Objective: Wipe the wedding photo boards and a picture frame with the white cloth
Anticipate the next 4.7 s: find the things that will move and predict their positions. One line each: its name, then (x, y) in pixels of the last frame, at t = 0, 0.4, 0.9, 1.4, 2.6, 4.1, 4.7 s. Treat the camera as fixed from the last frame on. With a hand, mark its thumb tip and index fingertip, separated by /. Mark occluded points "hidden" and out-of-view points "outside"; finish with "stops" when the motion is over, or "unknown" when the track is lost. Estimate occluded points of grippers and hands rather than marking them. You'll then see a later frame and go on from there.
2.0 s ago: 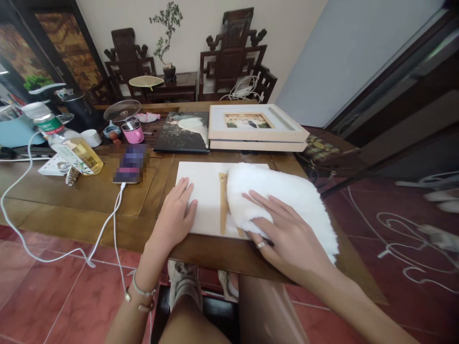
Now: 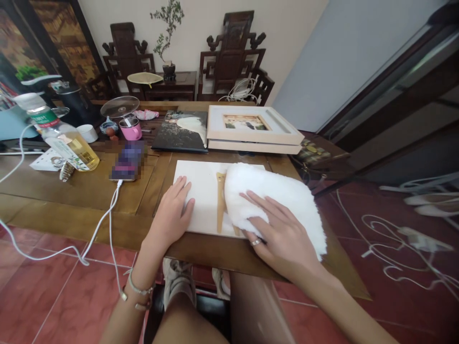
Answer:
white cloth: (274, 201) (281, 208) (273, 205) (264, 182) (241, 220) (226, 214) (210, 170)
right hand: (249, 227)/(243, 227) (264, 234)/(255, 237) (252, 230)/(240, 230) (246, 192)/(238, 193) (236, 259)/(215, 259) (211, 258)/(195, 256) (190, 183)/(183, 182)

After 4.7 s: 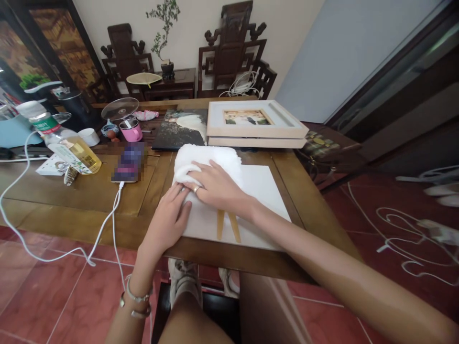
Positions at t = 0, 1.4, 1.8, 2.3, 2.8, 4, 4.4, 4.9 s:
white cloth: (208, 166) (238, 230) (265, 168) (269, 237) (246, 197) (291, 192) (305, 235) outside
white wedding photo board with couple close-up: (232, 204) (232, 204) (232, 204) (232, 204) (232, 204) (232, 204) (232, 204) (258, 201)
left hand: (191, 202)/(194, 187) (185, 203)/(197, 187) (183, 202)/(189, 187) (187, 203)/(193, 188) (182, 201)/(191, 188) (171, 200)/(182, 184) (207, 195)/(199, 162) unknown
right hand: (187, 181)/(181, 180) (229, 270)/(215, 276) (244, 185)/(239, 185) (273, 285)/(268, 297) (226, 226)/(213, 227) (281, 224)/(280, 231) outside unknown

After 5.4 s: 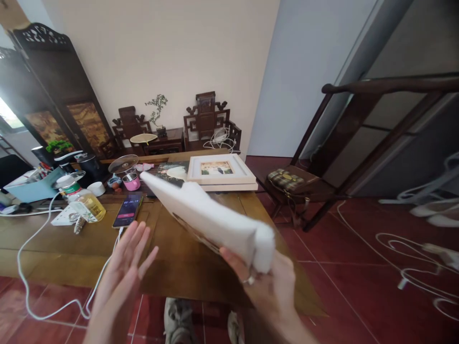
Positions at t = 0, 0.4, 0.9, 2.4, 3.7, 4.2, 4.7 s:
white cloth: (226, 225) (224, 255) (220, 211) (213, 239) stops
white wedding photo board with couple close-up: (201, 223) (180, 252) (149, 255) (163, 176) (161, 182) (162, 184) (168, 182)
dark wedding photo board with bride in gown: (172, 173) (172, 173) (172, 173) (172, 173) (131, 229) (131, 248) (139, 252)
left hand: (137, 261)/(135, 227) (135, 295)/(138, 268) (98, 299)/(98, 272) (156, 181)/(155, 176) (117, 245)/(111, 237) (115, 275)/(108, 264) (125, 281)/(112, 269)
right hand: (223, 250)/(222, 249) (182, 229)/(181, 230) (200, 242)/(186, 246) (161, 187)/(154, 178) (147, 195)/(148, 189) (144, 197)/(144, 192) (210, 294)/(194, 245)

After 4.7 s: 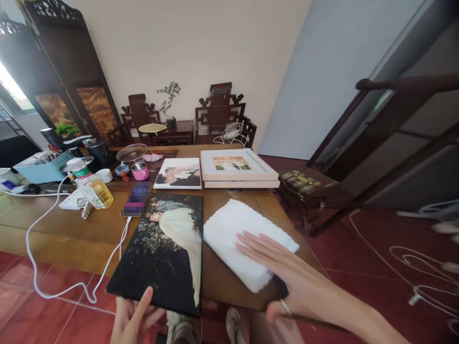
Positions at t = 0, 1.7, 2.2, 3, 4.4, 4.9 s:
white cloth: (245, 241) (268, 210) (270, 209) (269, 255) (258, 214) (263, 216)
dark wedding photo board with bride in gown: (165, 248) (240, 227) (239, 228) (233, 230) stops
left hand: (154, 286)/(131, 265) (195, 217)/(190, 213) (203, 211)/(189, 209) (209, 219)/(204, 207) (198, 220)/(197, 206) (198, 221)/(198, 209)
right hand: (264, 314)/(238, 247) (303, 228)/(269, 219) (280, 225)/(262, 219) (296, 284)/(273, 285) (274, 238)/(250, 231) (286, 242)/(261, 234)

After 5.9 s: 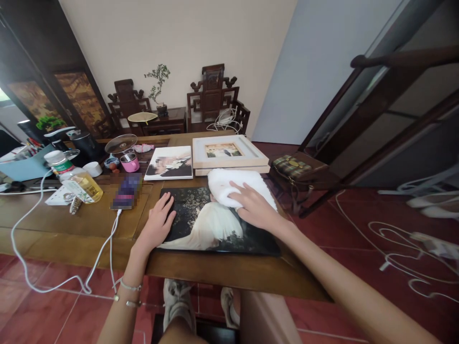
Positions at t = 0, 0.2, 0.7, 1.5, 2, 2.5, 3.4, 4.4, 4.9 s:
white cloth: (240, 189) (248, 211) (249, 203) (268, 210) (283, 255) (276, 241) (264, 239) (260, 208) (267, 240)
dark wedding photo board with bride in gown: (214, 220) (214, 220) (214, 220) (214, 220) (214, 220) (214, 220) (214, 220) (214, 220) (205, 229)
left hand: (174, 211)/(176, 197) (174, 211)/(176, 198) (176, 212)/(178, 198) (178, 213)/(179, 198) (178, 213)/(179, 199) (177, 213)/(178, 200) (172, 216)/(174, 204) (170, 217)/(172, 205) (168, 218)/(170, 203)
right hand: (243, 207)/(225, 201) (256, 241)/(233, 236) (263, 233)/(238, 226) (284, 245)/(256, 237) (325, 321)/(284, 310) (295, 290)/(262, 277) (288, 288)/(258, 280) (268, 240)/(243, 232) (288, 293)/(258, 283)

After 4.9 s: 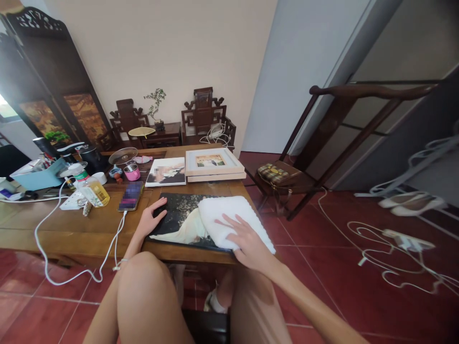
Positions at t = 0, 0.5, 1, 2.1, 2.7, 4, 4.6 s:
white cloth: (232, 221) (232, 198) (230, 211) (229, 214) (228, 201) (219, 203) (205, 219)
right hand: (243, 251)/(225, 248) (234, 216)/(220, 211) (237, 233)/(221, 229) (233, 237)/(216, 233) (230, 219)/(215, 213) (222, 221)/(208, 217) (208, 246)/(194, 244)

